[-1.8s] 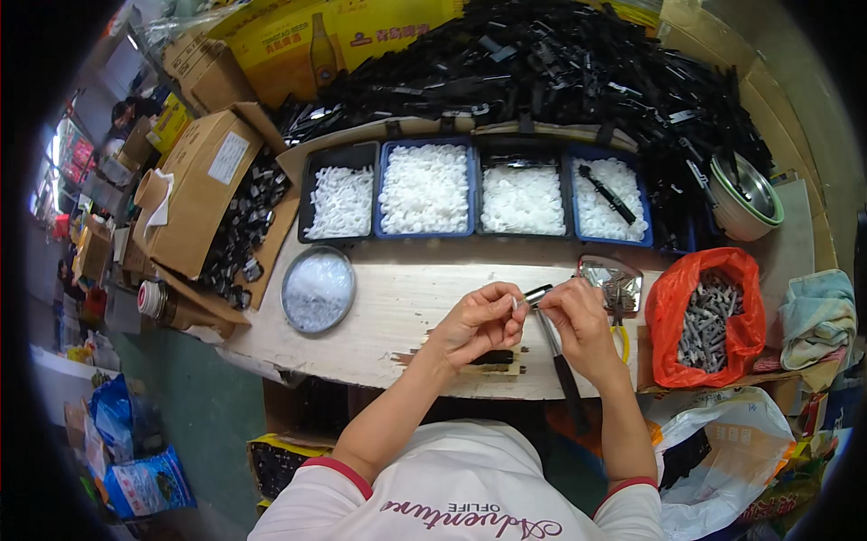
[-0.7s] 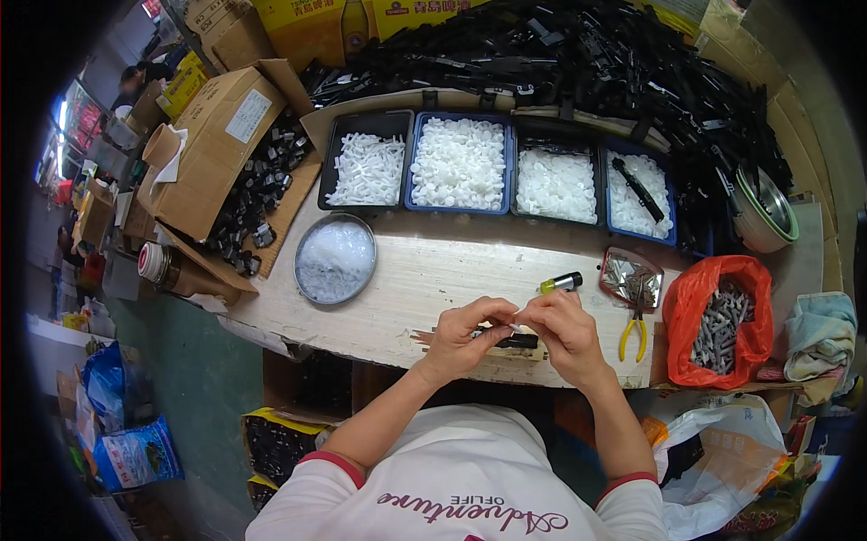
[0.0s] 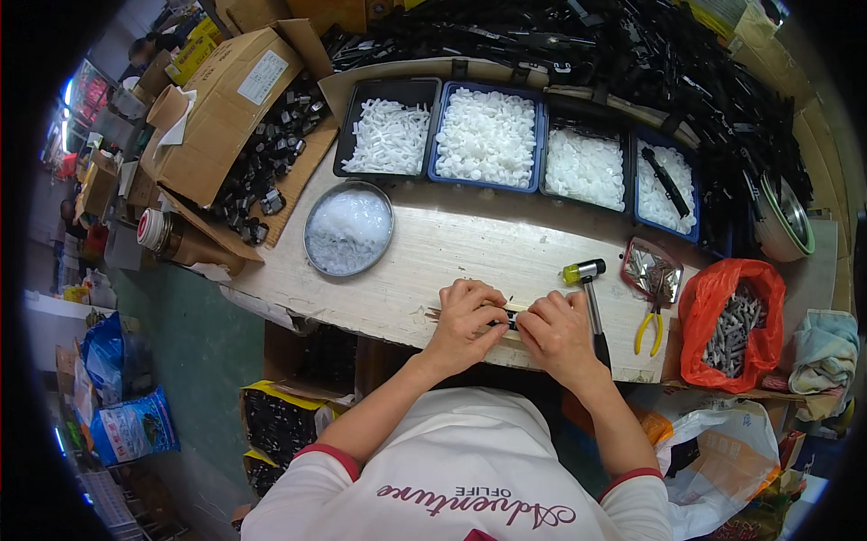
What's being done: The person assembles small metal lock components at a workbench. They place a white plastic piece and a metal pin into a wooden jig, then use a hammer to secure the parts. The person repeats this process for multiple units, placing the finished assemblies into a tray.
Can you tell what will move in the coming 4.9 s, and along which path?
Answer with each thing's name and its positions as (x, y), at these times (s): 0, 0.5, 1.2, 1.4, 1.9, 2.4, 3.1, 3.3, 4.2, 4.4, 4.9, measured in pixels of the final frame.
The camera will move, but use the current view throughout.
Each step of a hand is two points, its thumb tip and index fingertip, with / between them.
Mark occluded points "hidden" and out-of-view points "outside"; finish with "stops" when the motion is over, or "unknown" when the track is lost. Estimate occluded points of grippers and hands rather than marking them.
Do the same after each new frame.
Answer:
small grey plastic rod: hidden hidden hidden hidden hidden (757, 301) (763, 294) (705, 298) (509, 303) (512, 308) (545, 324)
thin white plastic stem: hidden hidden hidden hidden (408, 111) (371, 153) (358, 236) (364, 244) (489, 301) (499, 305) (521, 319)
left hand: (501, 330)/(501, 322) (506, 331)/(505, 321) (509, 328)/(516, 312) (455, 212)/(453, 198) (408, 115)/(405, 109) (369, 162)/(373, 157) (358, 245)/(361, 237) (367, 253)/(364, 243) (479, 308)/(479, 297) (490, 316)/(494, 303) (510, 330)/(513, 306)
right hand: (523, 327)/(525, 324) (522, 328)/(523, 325) (730, 312)/(738, 303) (724, 307)/(734, 295) (731, 291)/(738, 276) (771, 302)/(769, 290) (760, 299)/(764, 286) (699, 299)/(699, 285) (517, 316)/(509, 296) (520, 321)/(513, 302) (557, 339)/(555, 321)

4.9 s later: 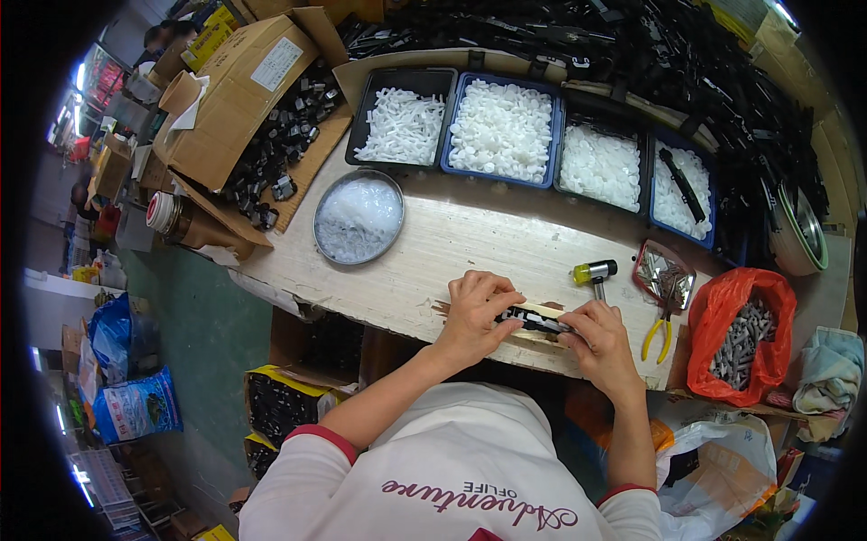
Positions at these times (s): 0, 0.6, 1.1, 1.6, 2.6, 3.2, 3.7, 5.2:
mallet with yellow tip and black handle: (600, 295) (600, 295) (600, 295) (600, 295) (600, 295) (607, 332) (607, 331) (590, 342)
black plastic cover strip: (603, 128) (603, 128) (603, 128) (603, 128) (521, 315) (523, 318) (521, 316) (512, 314)
left hand: (517, 327)/(521, 303) (517, 328)/(521, 317) (514, 326)/(519, 322) (511, 332)/(517, 327) (496, 330)/(510, 303) (493, 325)/(517, 312) (481, 327)/(521, 317) (480, 319)/(506, 276)
right hand: (564, 340)/(563, 321) (558, 337)/(554, 319) (566, 342)/(554, 332) (628, 146)/(619, 134) (584, 304)/(584, 282) (598, 313)/(608, 296) (598, 315)/(607, 298) (543, 320)/(555, 323)

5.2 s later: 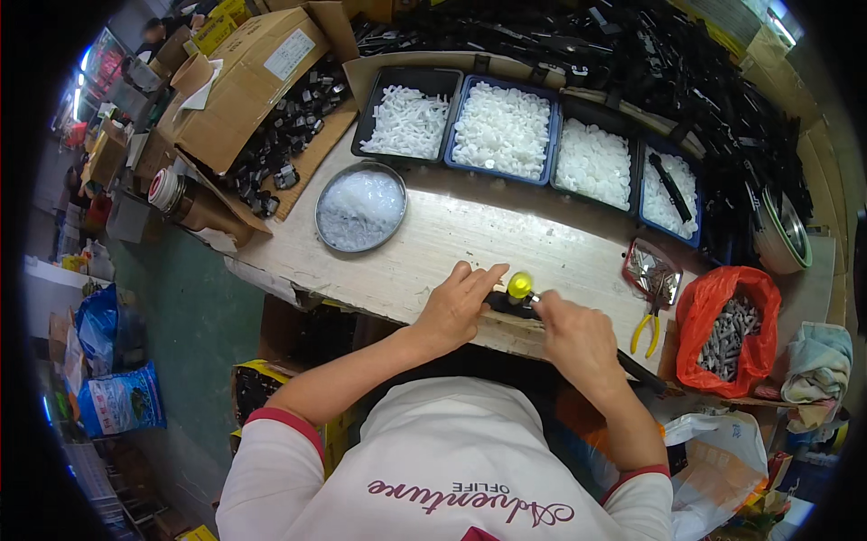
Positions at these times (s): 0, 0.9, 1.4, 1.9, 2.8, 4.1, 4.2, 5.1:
mallet with yellow tip and black handle: (585, 329) (612, 333) (606, 330) stops
yellow-handled pliers: (653, 314) (653, 314) (659, 318) (551, 325) (475, 332) (656, 316) stops
long black plastic housing: (512, 306) (512, 306) (492, 300) (481, 302) (390, 360) hidden hidden hidden
long black plastic housing: (671, 187) (671, 187) (671, 187) (671, 187) (671, 187) (691, 183) (698, 200) (495, 298)
black plastic cover strip: (509, 303) (533, 311) (491, 300) (481, 302) (390, 360) hidden hidden hidden
small grey and black end piece: hidden hidden hidden hidden hidden (292, 211) (291, 212) (443, 286)
left hand: (477, 309)/(504, 266) (519, 321)/(541, 293) (504, 268)/(511, 250) (508, 301)/(513, 285) (404, 328)/(416, 328) (295, 216)/(288, 203) (292, 215)/(285, 204) (444, 297)/(445, 277)
right hand: (540, 308)/(550, 312) (591, 308)/(599, 302) (646, 327)/(655, 329) (538, 343)/(548, 334) (497, 348)/(510, 338) (698, 204)/(697, 194) (701, 214)/(696, 202) (510, 311)/(492, 282)

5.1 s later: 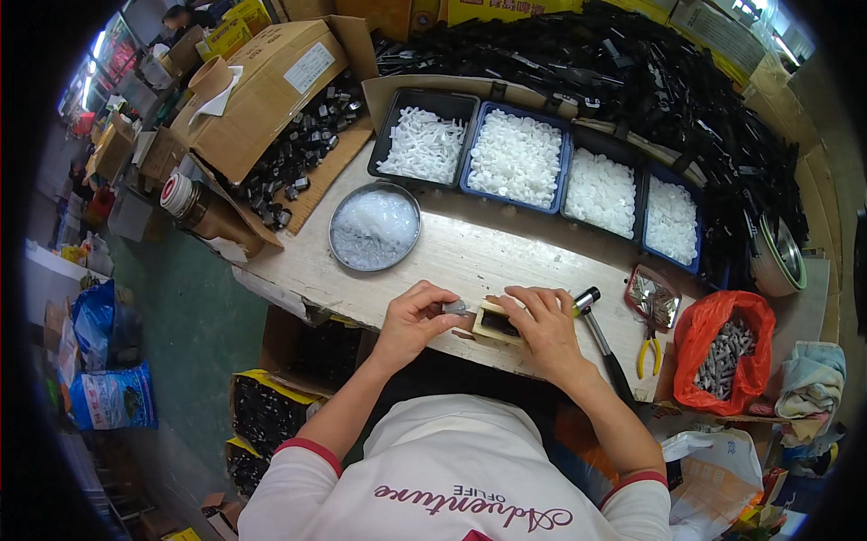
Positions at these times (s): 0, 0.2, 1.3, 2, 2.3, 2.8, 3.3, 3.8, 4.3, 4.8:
long black plastic housing: (507, 322) (521, 325) (541, 329) stops
small grey and black end piece: (454, 308) (461, 309) (495, 320) stops
small white plastic piece: hidden hidden hidden hidden (511, 177) (539, 302) (534, 309) (534, 315) (522, 311) (500, 322)
left hand: (455, 319)/(456, 300) (464, 320)/(466, 301) (492, 315)/(492, 310) (512, 170)/(506, 171) (512, 171)/(514, 171) (534, 308)/(538, 295) (530, 318)/(536, 296) (528, 323)/(532, 294) (518, 318)/(523, 303) (498, 323)/(506, 307)
right hand: (516, 334)/(501, 305) (498, 348)/(492, 318) (555, 321)/(560, 303) (644, 293)/(645, 287) (647, 291)/(650, 285) (554, 303)/(552, 299) (547, 308)/(546, 306) (543, 313)/(544, 310) (526, 317)/(531, 313) (523, 329)/(519, 322)

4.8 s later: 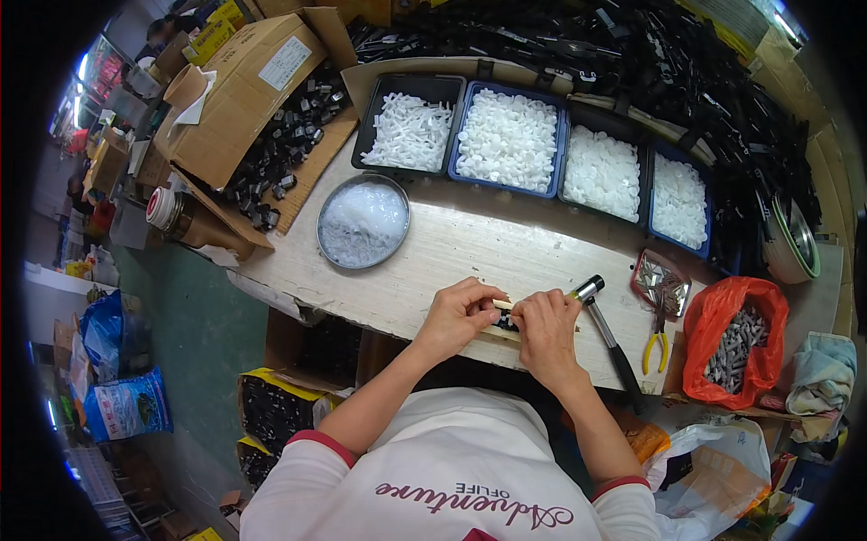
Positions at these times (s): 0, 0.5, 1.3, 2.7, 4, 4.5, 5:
small white plastic piece: hidden hidden hidden hidden hidden (645, 257) (567, 312)
left hand: (495, 317)/(503, 299) (523, 300)/(522, 285) (586, 189)/(588, 191) (508, 336)/(516, 310) (653, 220)/(655, 218) (646, 254)/(641, 259) (560, 315)/(570, 308)
right hand: (522, 322)/(518, 314) (628, 277)/(630, 270) (651, 270)/(653, 266) (531, 332)/(530, 326) (637, 282)/(643, 275) (653, 281)/(653, 284) (591, 307)/(589, 306)

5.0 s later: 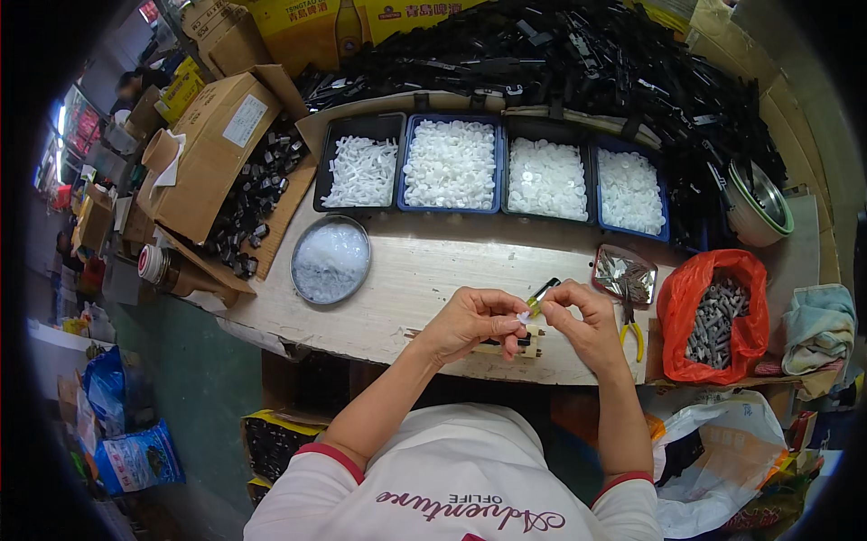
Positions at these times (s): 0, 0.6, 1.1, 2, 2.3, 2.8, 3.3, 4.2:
small white plastic piece: (523, 318) (508, 326) (490, 334) hidden hidden hidden hidden hidden
left hand: (516, 321)/(526, 313) (494, 318)/(501, 313) (478, 341)/(476, 332) (487, 344)/(487, 335) (480, 344)/(482, 335) (457, 338)/(458, 326) (459, 340)/(456, 327) (452, 335)/(455, 324)
right hand: (544, 309)/(544, 308) (519, 327)/(520, 317) (506, 341)/(505, 334) (614, 379)/(615, 374) (688, 433)/(684, 434) (622, 431)/(628, 432) (657, 431)/(674, 436) (652, 426)/(669, 433)

